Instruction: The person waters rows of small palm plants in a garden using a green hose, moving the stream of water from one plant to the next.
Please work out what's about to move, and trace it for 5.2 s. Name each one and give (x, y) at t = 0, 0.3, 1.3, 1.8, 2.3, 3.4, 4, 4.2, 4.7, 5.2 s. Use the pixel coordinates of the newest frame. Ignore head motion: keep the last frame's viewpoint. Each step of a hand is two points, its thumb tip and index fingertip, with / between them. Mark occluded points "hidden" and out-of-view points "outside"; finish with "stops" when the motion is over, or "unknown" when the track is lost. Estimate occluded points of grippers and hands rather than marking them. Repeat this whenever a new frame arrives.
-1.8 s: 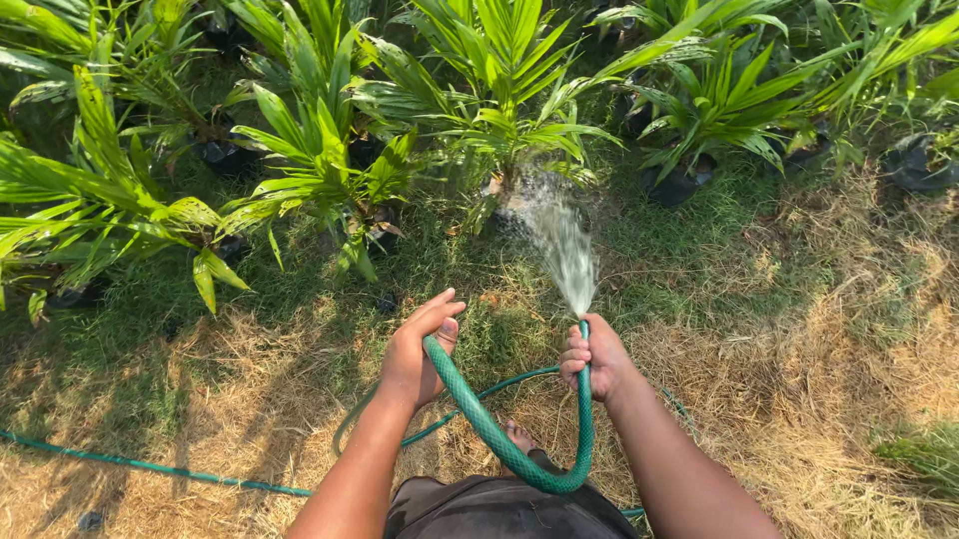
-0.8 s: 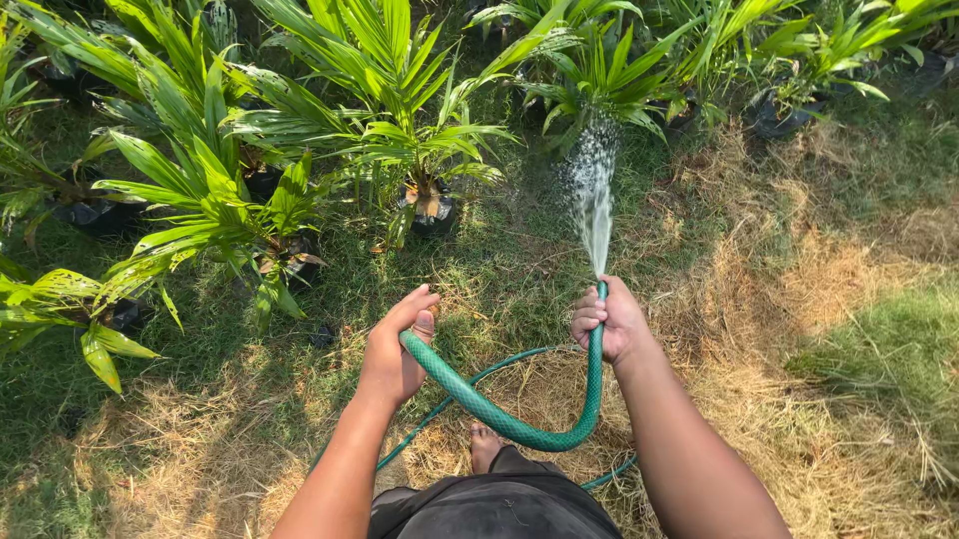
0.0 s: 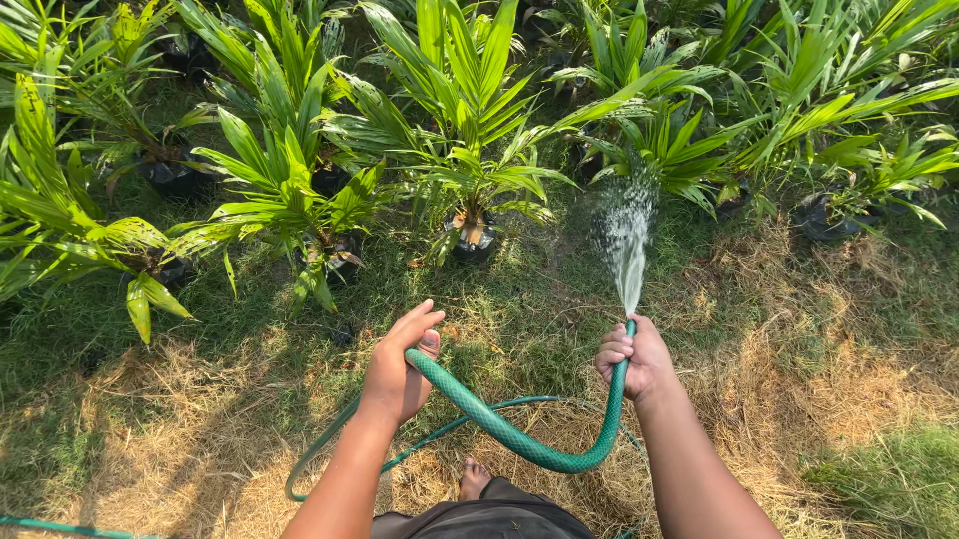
green garden hose: (539, 454) (547, 450) (525, 469) (452, 481) (441, 453) (433, 407) (461, 402) (473, 442) (471, 448) (442, 448)
left hand: (435, 331)/(442, 313) (429, 340)/(436, 323) (403, 358)/(409, 337) (304, 384)/(310, 362) (299, 363)/(305, 343) (273, 360)/(276, 338) (297, 359)/(294, 339) (290, 398)/(282, 375) (297, 430)/(285, 406) (262, 426)/(257, 401)
right hand: (632, 313)/(626, 328) (649, 316)/(643, 331) (600, 312)/(598, 330) (515, 281)/(516, 299) (519, 275)/(516, 291) (507, 235)/(506, 251) (479, 241)/(484, 254) (424, 270)/(435, 282) (406, 275)/(416, 288) (395, 276)/(404, 289)

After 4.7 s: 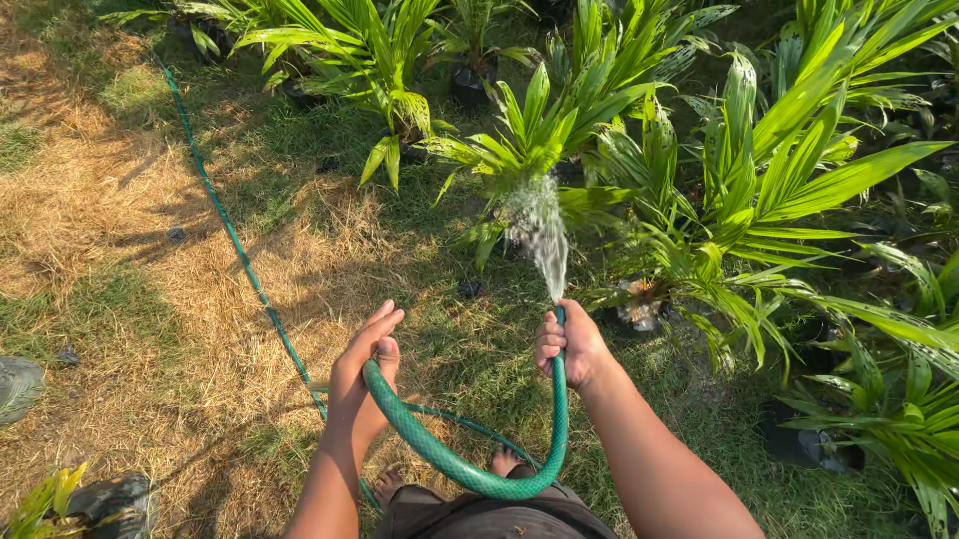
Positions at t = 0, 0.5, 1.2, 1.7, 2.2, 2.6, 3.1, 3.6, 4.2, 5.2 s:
green garden hose: (485, 484) (465, 458) (471, 444) (460, 439) (408, 437) (420, 433) (419, 428) stops
left hand: (394, 337)/(401, 312) (378, 312)/(388, 291) (381, 295)/(392, 276) (356, 297)/(368, 276) (257, 329)/(261, 302) (283, 314)/(293, 292) (300, 295)/(308, 273) stops
right hand: (557, 301)/(557, 318) (549, 293)/(548, 310) (548, 293)/(547, 310) (524, 285)/(522, 303) (436, 236)/(438, 253) (443, 235)/(447, 252) (449, 241)/(453, 259) (446, 241)/(450, 259) (446, 243)/(449, 260) (452, 237)/(455, 256)

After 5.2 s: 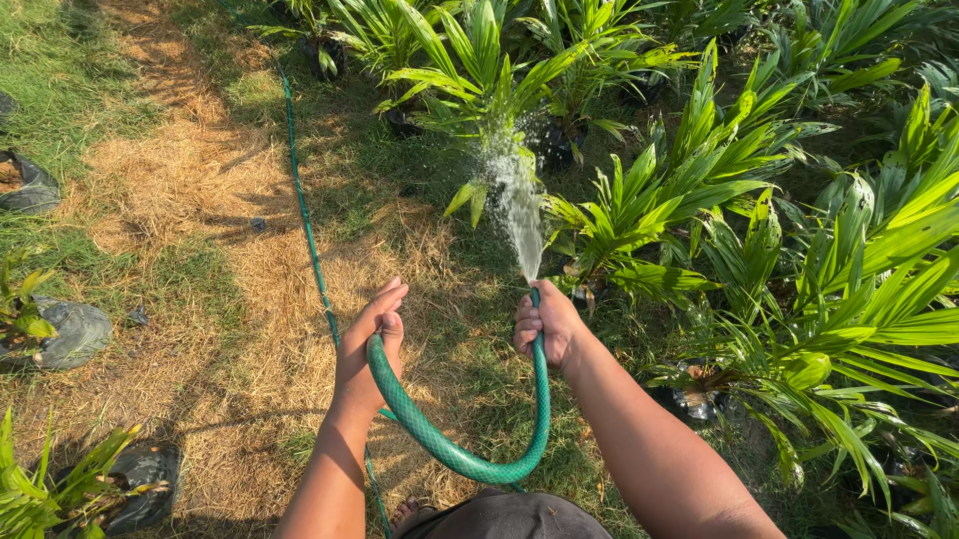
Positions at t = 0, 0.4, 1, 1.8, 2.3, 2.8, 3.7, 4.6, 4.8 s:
green garden hose: (477, 469) (482, 463) (479, 464) (372, 516) outside outside outside outside outside
left hand: (399, 311)/(407, 290) (403, 312)/(411, 291) (402, 313)/(410, 293) (396, 323)/(416, 306) (399, 362)/(418, 342) (415, 396)/(433, 369) (452, 427)/(470, 400) outside/(565, 514) outside
right hand: (532, 282)/(533, 302) (541, 283)/(542, 303) (543, 279)/(542, 302) (533, 383)/(523, 404) (544, 402)/(537, 425) (542, 421)/(534, 447) (563, 473)/(556, 502) outside outside

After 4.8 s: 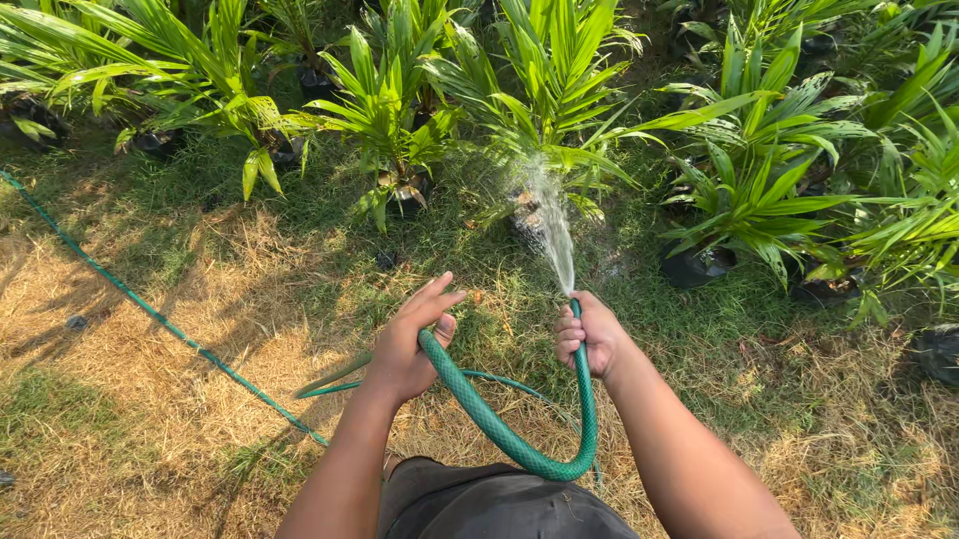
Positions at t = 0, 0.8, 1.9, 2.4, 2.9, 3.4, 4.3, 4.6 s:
green garden hose: (524, 455) (659, 479) (916, 523) outside outside (954, 514) (936, 485) (939, 485)
left hand: (454, 316)/(463, 294) (603, 349)/(613, 334) (815, 471)/(815, 437) (882, 480)/(858, 451) (876, 476)/(852, 446) (875, 445)/(860, 419) (851, 426)/(841, 401) (858, 428)/(846, 402)
right hand: (571, 292)/(573, 311) (687, 350)/(696, 369) (847, 376)/(872, 395) (865, 396)/(891, 416) (872, 390)/(899, 410) (912, 334)/(934, 356) (911, 315)/(933, 334) (909, 313)/(931, 333)

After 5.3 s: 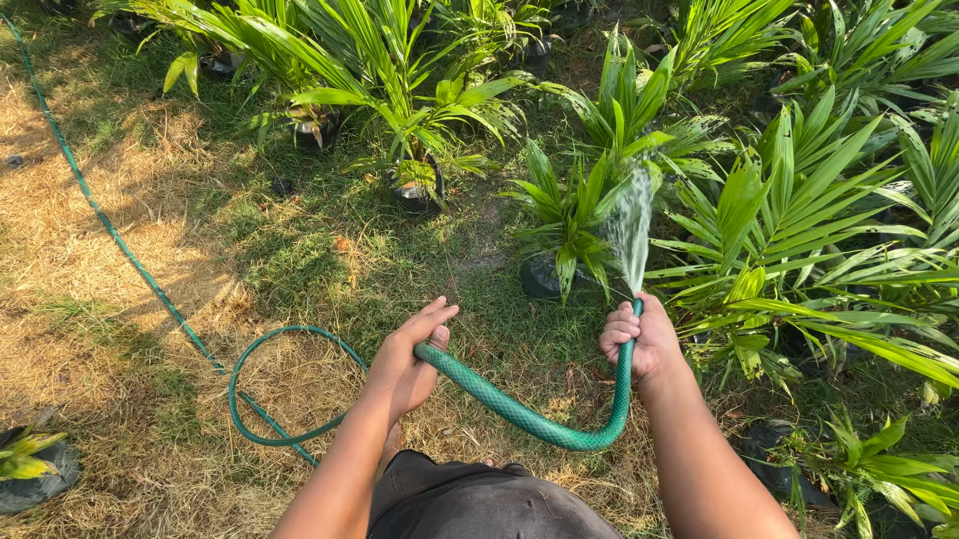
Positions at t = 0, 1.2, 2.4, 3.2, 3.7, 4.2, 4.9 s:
green garden hose: (548, 431) (504, 441) (425, 308) (444, 255) (474, 220) (486, 220) (487, 222)
left hand: (445, 330)/(457, 311) (404, 335)/(415, 317) (337, 211)/(357, 205) (360, 176)/(372, 173) (386, 149)/(390, 145) (399, 143)/(402, 135) (396, 151)/(399, 145)
right hand: (634, 292)/(634, 309) (577, 330)/(578, 344) (554, 237)/(545, 245) (506, 135)/(506, 145) (507, 101)/(511, 110) (511, 127)/(516, 132) (513, 118)/(517, 124)

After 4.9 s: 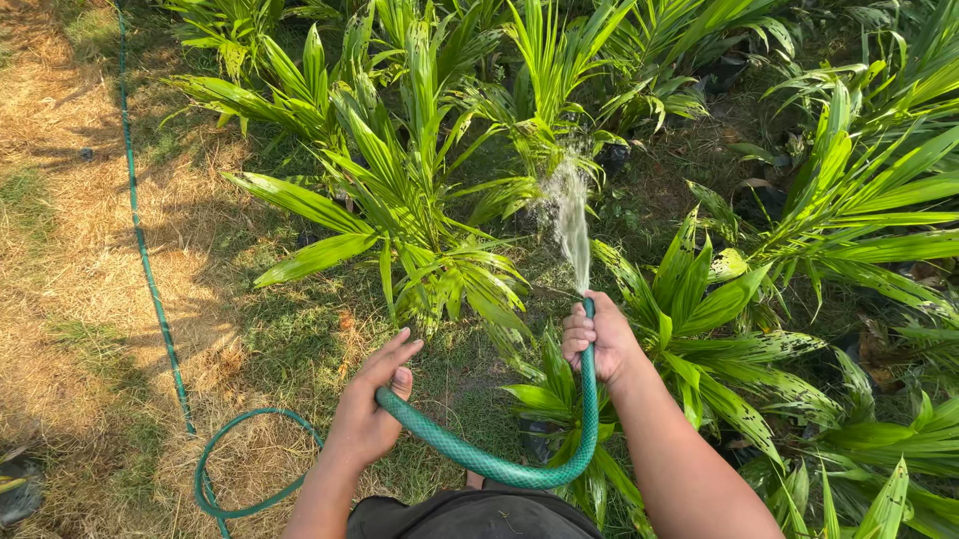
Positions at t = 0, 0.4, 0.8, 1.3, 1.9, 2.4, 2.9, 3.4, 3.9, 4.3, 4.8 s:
green garden hose: (506, 473) (503, 481) (501, 514) outside outside outside outside outside outside outside outside
left hand: (411, 368)/(421, 345) (408, 375)/(418, 349) (406, 414)/(418, 384) (371, 485)/(386, 449) outside outside outside outside outside outside outside/(311, 537)
right hand: (585, 292)/(587, 310) (583, 291)/(585, 311) (580, 329)/(584, 350) (575, 382)/(574, 410) (528, 478)/(539, 509) (555, 498)/(572, 534) (567, 491)/(585, 528) (563, 441)/(578, 477) (642, 403)/(652, 436) (638, 396)/(649, 428) (506, 416)/(518, 447)

